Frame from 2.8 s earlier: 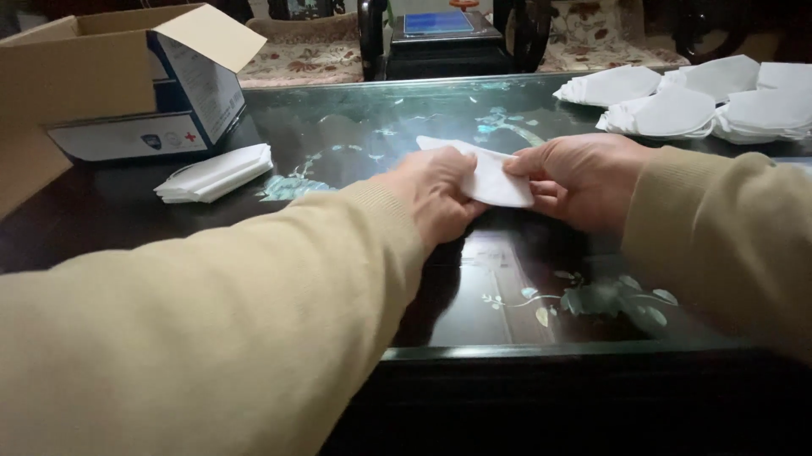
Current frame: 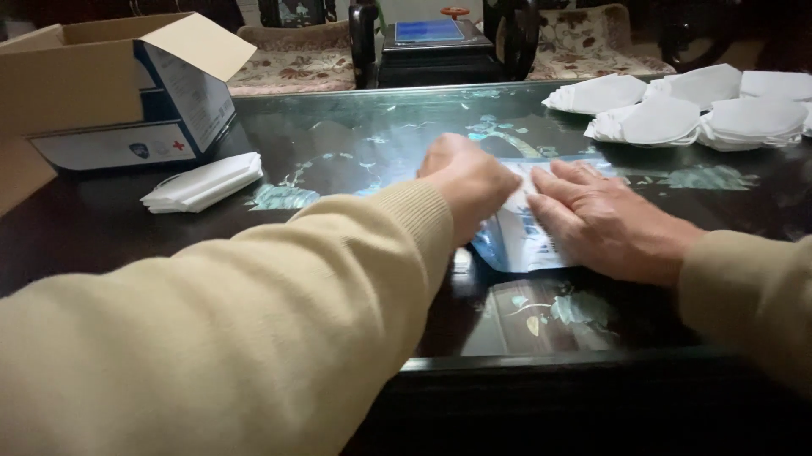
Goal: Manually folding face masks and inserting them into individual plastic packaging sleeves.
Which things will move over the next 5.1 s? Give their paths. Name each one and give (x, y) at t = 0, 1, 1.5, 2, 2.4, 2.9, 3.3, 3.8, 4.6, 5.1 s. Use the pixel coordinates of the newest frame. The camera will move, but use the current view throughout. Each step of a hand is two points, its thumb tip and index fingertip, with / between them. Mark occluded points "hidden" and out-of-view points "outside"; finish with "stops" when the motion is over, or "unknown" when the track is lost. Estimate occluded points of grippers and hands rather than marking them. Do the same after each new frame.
blue and white plastic mask pouch: (543, 215) hidden hidden hidden hidden hidden hidden hidden (586, 195) (588, 202)
white folded face mask: (206, 179) (215, 178) (188, 157) (472, 78) (484, 164) (483, 146) (497, 166) (481, 187) (499, 177) (508, 174)
left hand: (509, 193)/(480, 193) (207, 196)/(142, 195) (190, 163)/(138, 148) (420, 58)/(421, 82) (470, 176)/(468, 187) (473, 182)/(477, 189) (467, 176)/(477, 179) (473, 183)/(483, 174) (489, 164)/(499, 151) (497, 161)/(488, 151)

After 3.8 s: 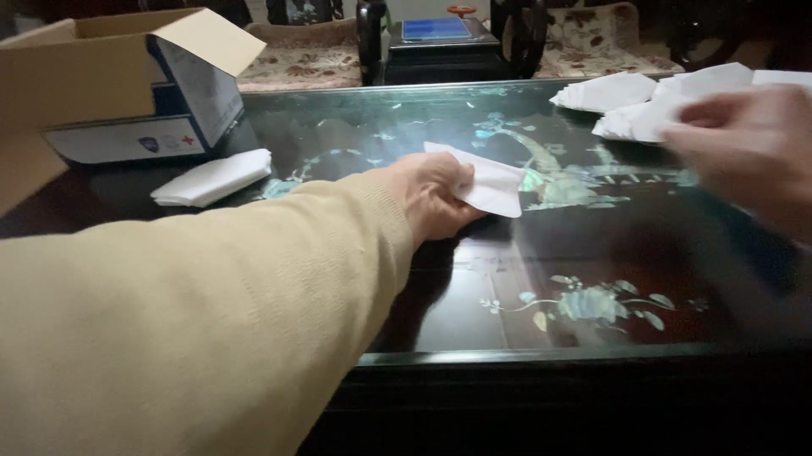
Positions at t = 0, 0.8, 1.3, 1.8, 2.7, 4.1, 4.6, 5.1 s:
blue and white plastic mask pouch: hidden (585, 189) (587, 195) (551, 161) (561, 214) hidden hidden (774, 212)
white folded face mask: (482, 180) (501, 169) (509, 164) (534, 193) hidden hidden hidden hidden
white folded face mask: (213, 175) (213, 175) (213, 175) (213, 175) (213, 175) (213, 175) (205, 179) (442, 131)
left hand: (475, 176)/(485, 168) (491, 156)/(500, 144) (498, 152)/(490, 143) (497, 204)/(497, 203) (488, 226)/(496, 239) (227, 170)/(200, 176) (196, 196)/(154, 177) (406, 132)/(411, 144)
right hand: (656, 128)/(669, 121) (577, 172)/(584, 187) (588, 172)/(574, 201) (561, 168)/(563, 184) (567, 172)/(580, 143) unknown

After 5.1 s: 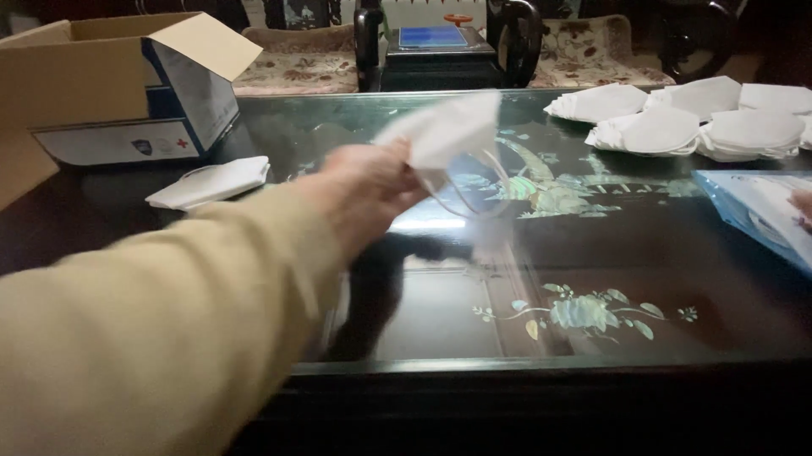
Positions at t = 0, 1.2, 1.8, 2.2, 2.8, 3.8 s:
blue and white plastic mask pouch: (761, 213) hidden hidden (776, 173) (763, 203) (537, 172)
white folded face mask: (447, 129) (486, 141) (489, 159) (482, 183) (493, 193) (518, 199)
left hand: (409, 131)/(413, 143) (480, 166)/(477, 179) (468, 181)/(480, 179) (446, 138)/(463, 162) (475, 182)/(483, 177) (507, 183)/(518, 174)
right hand: (780, 163)/(756, 145) (493, 176)/(489, 178) (522, 154)/(507, 165) (496, 182)/(508, 174) (742, 231)/(764, 216) (545, 184)/(546, 202)

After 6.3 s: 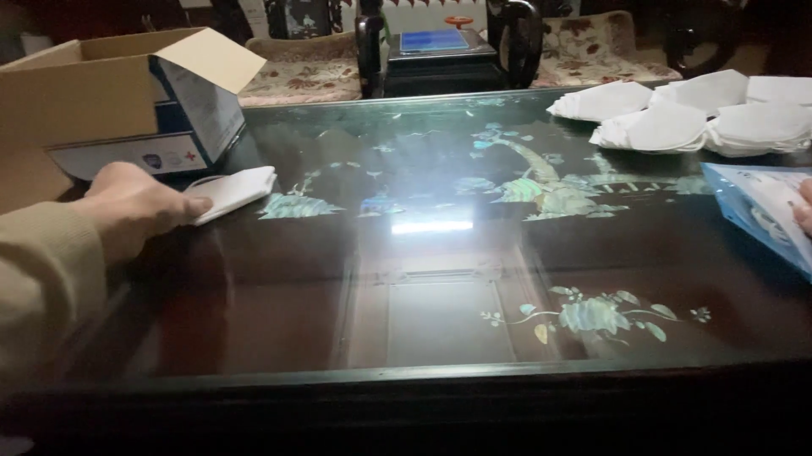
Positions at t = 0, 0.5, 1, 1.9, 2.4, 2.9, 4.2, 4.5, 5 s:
blue and white plastic mask pouch: hidden hidden (752, 227) (752, 227) (752, 227) (764, 204) (592, 214) (546, 222) (551, 218)
white folded face mask: (231, 189) (212, 182) (432, 51) (475, 141) (473, 187) (469, 188) (503, 219) (487, 222) hidden
left hand: (216, 201)/(167, 205) (198, 194)/(174, 189) (376, 48)/(380, 62) (468, 188)/(476, 189) (415, 141)/(465, 162) (459, 183)/(467, 183) (490, 221)/(498, 215) (508, 203)/(506, 211) (507, 199)/(496, 207)

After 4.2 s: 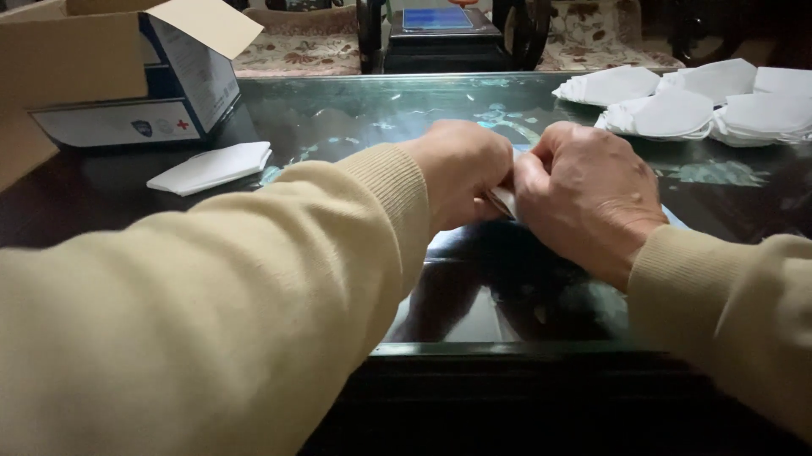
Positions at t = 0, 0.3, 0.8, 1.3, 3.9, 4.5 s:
blue and white plastic mask pouch: (596, 190) (547, 200) (553, 197) (548, 203) (803, 188) (803, 188)
white folded face mask: (211, 166) (211, 166) (211, 166) (211, 166) (447, 112) (485, 152)
left hand: (488, 202)/(497, 195) (509, 182)/(506, 190) (506, 180)/(495, 187) (490, 174)/(469, 171) (401, 136)/(409, 136) (470, 163)/(477, 168)
right hand: (523, 161)/(529, 184) (547, 137)/(548, 153) (565, 170)/(570, 141) (540, 192)/(542, 161) (754, 110)/(734, 118) (497, 168)/(492, 170)

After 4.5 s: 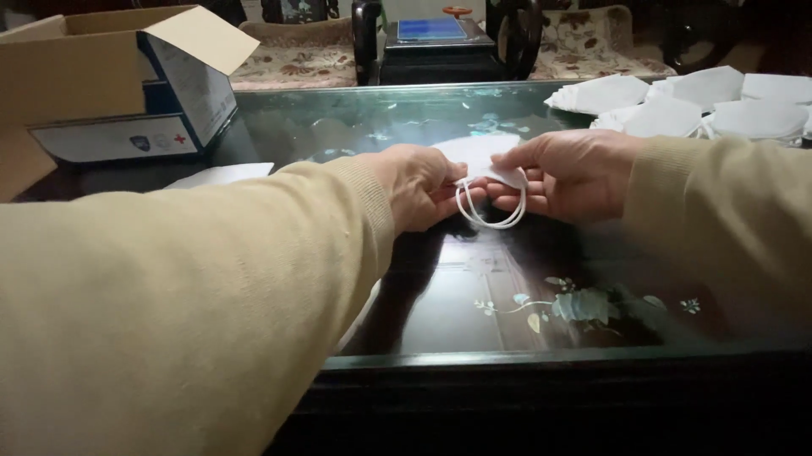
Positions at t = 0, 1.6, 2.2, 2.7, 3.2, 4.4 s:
blue and white plastic mask pouch: (783, 185) (783, 185) (783, 185) (742, 190) (719, 192) (524, 174)
white folded face mask: (482, 157) (482, 160) (475, 181) (481, 181) (475, 182) (494, 197)
left hand: (468, 169)/(474, 173) (427, 148)/(467, 160) (460, 171)/(471, 173) (458, 168)/(471, 171) (456, 167)/(468, 171) (473, 169)/(474, 170)
right hand: (494, 173)/(489, 174) (499, 166)/(493, 166) (572, 151)/(579, 156) unknown

